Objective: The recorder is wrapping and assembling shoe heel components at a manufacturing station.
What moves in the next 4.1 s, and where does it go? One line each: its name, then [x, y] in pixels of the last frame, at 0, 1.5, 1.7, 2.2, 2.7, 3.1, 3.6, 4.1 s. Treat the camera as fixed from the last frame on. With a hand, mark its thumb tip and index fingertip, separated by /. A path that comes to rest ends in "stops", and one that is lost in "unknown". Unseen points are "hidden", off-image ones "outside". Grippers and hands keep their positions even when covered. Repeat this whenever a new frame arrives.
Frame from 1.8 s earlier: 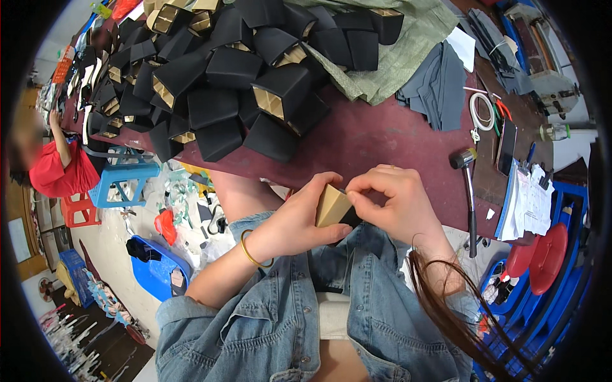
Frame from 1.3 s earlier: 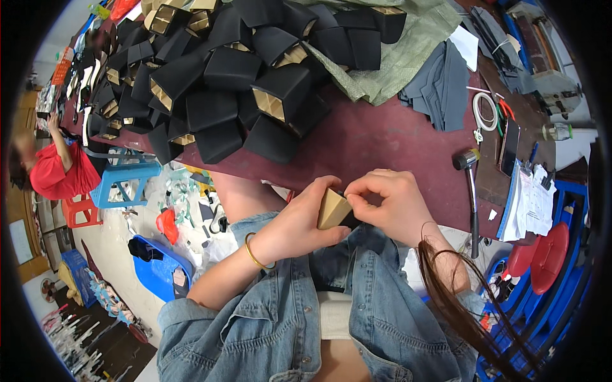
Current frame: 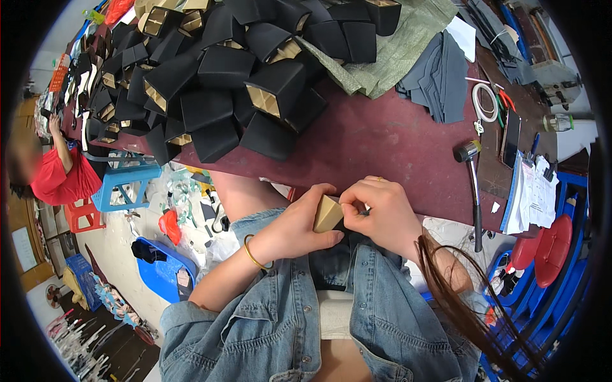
beige plastic heel block: [328, 214] [295, 223] [287, 224] [278, 232] [275, 246] [268, 257] [261, 239] [232, 221]
black heel cover piece: [348, 229] [317, 244] [308, 242] [301, 252] [300, 265] [283, 272] [274, 257] [258, 235]
left hand: [340, 238]/[334, 191] [307, 240]/[302, 197] [297, 242]/[290, 199] [286, 248]/[277, 204] [286, 264]/[280, 216] [281, 286]/[279, 230] [272, 271]/[272, 214] [246, 251]/[232, 198]
right hand: [349, 208]/[349, 204] [309, 219]/[313, 207] [299, 223]/[305, 210] [290, 231]/[297, 217] [316, 218]/[323, 212] [376, 184]/[377, 177] [415, 201]/[413, 192] [293, 216]/[287, 206]

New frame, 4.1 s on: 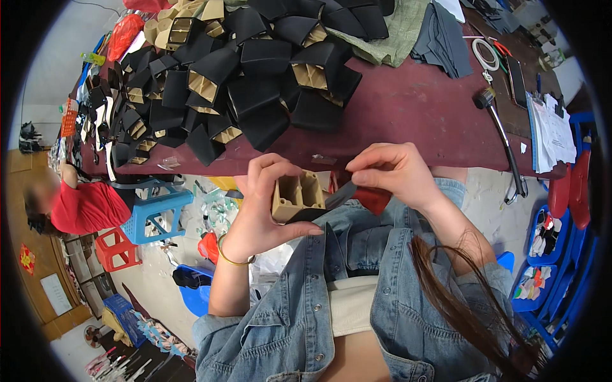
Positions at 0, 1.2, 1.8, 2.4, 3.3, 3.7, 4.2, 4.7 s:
beige plastic heel block: [298, 196] [293, 160] [331, 182] [338, 148] [394, 135] [391, 139] [389, 138] [402, 148]
black heel cover piece: [327, 204] [354, 159] [359, 173] [370, 142] [409, 135] [392, 132] [389, 132] [408, 147]
left hand: [315, 228]/[296, 169] [318, 187]/[276, 141] [332, 214]/[326, 149] [382, 171]/[314, 131] [382, 143]/[387, 114] [386, 156]/[376, 145] [394, 142]/[387, 110] [405, 158]/[402, 119]
right hand: [358, 176]/[350, 169] [388, 130]/[387, 128] [336, 111]/[342, 128] [362, 103]/[378, 109] [420, 128]/[421, 127] [398, 145]/[403, 141] [403, 144]/[411, 136] [402, 166]/[399, 122]

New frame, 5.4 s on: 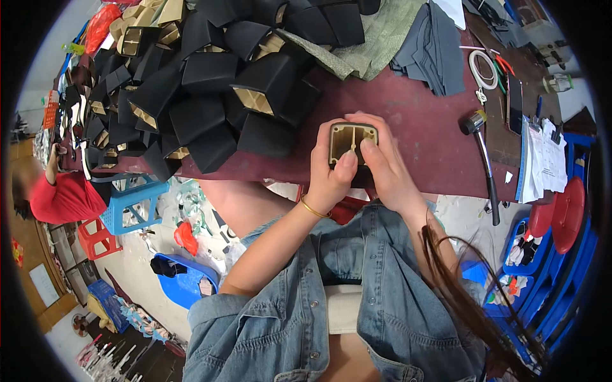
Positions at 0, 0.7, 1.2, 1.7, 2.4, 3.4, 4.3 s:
beige plastic heel block: [353, 146] [340, 163] [358, 153] [371, 114] [371, 131] [378, 155] [375, 143]
black heel cover piece: [360, 172] [338, 179] [373, 159] [371, 98] [362, 124] [381, 155] [381, 143]
mallet with metal handle: [483, 149] [483, 149] [483, 149] [483, 149] [483, 149] [482, 153] [454, 164]
left hand: [355, 151]/[347, 123] [311, 130]/[354, 129] [334, 122]/[352, 122] [365, 115]/[363, 93] [369, 132]/[365, 106] [372, 174]/[374, 127] [374, 160]/[358, 116]
right hand: [364, 144]/[358, 115] [326, 191]/[328, 133] [363, 177]/[367, 124] [375, 120]/[376, 89] [382, 112]/[380, 112] [478, 143]/[483, 136] [435, 165]/[438, 146]

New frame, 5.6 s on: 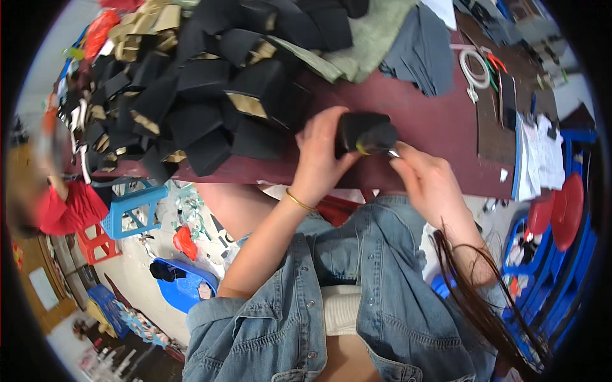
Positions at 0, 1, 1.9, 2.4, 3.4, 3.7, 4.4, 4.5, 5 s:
mallet with metal handle: [400, 157] [476, 139] stops
black heel cover piece: hidden [436, 53] [291, 92] [286, 107] [367, 200] [333, 216] [311, 211] stops
left hand: [358, 150]/[345, 110] [231, 129]/[237, 133] [259, 73]/[281, 64] [210, 83]/[282, 84] [370, 220]/[346, 242] [353, 233]/[340, 253] [313, 231]/[328, 236] [317, 233]/[329, 226] [307, 237]/[318, 218]
right hand: [399, 162]/[396, 146] [435, 67]/[439, 66] [347, 94]/[323, 80] [317, 170]/[318, 168] [366, 247]/[374, 242] [369, 255]/[373, 251] [380, 203]/[384, 213] [376, 200]/[379, 188] [346, 210]/[352, 195]

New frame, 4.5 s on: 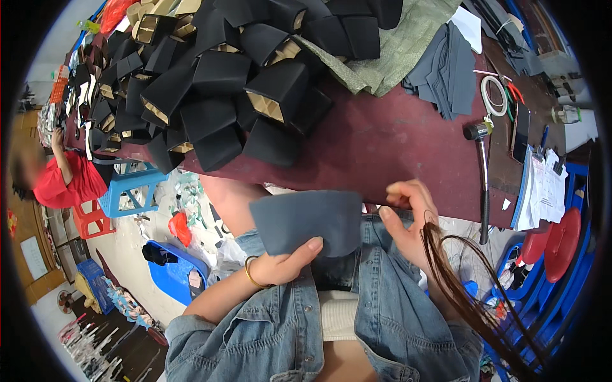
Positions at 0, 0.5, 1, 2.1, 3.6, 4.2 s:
black heel cover piece: [308, 222] [313, 223] [304, 225] [458, 72] [410, 29] [432, 35]
left hand: [316, 243]/[328, 236] [304, 244]/[317, 225] [311, 245]/[317, 246] [258, 36]/outside outside outside
right hand: [378, 214]/[383, 203] [347, 223]/[355, 210] [346, 223]/[347, 217] [490, 65]/[456, 25] [408, 22]/[408, 22] [437, 28]/[436, 22]

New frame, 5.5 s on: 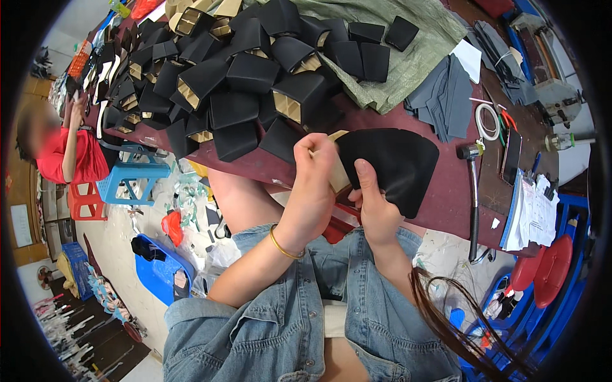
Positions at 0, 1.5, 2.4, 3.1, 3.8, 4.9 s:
black heel cover piece: [392, 164] [392, 152] [381, 184] [368, 168] [372, 180] [351, 191]
beige plastic heel block: [337, 164] [356, 158] [376, 176] [370, 174] [360, 155] [355, 171]
left hand: [312, 141]/[326, 138] [359, 189]/[322, 128] [365, 195]/[369, 165] [366, 181]/[363, 151] [361, 169]/[359, 142] [338, 149]/[365, 156]
right hand: [359, 166]/[357, 163] [413, 117]/[402, 130] [394, 177]/[400, 172] [381, 184]/[387, 169] [369, 178]/[390, 142] [343, 203]/[349, 142]

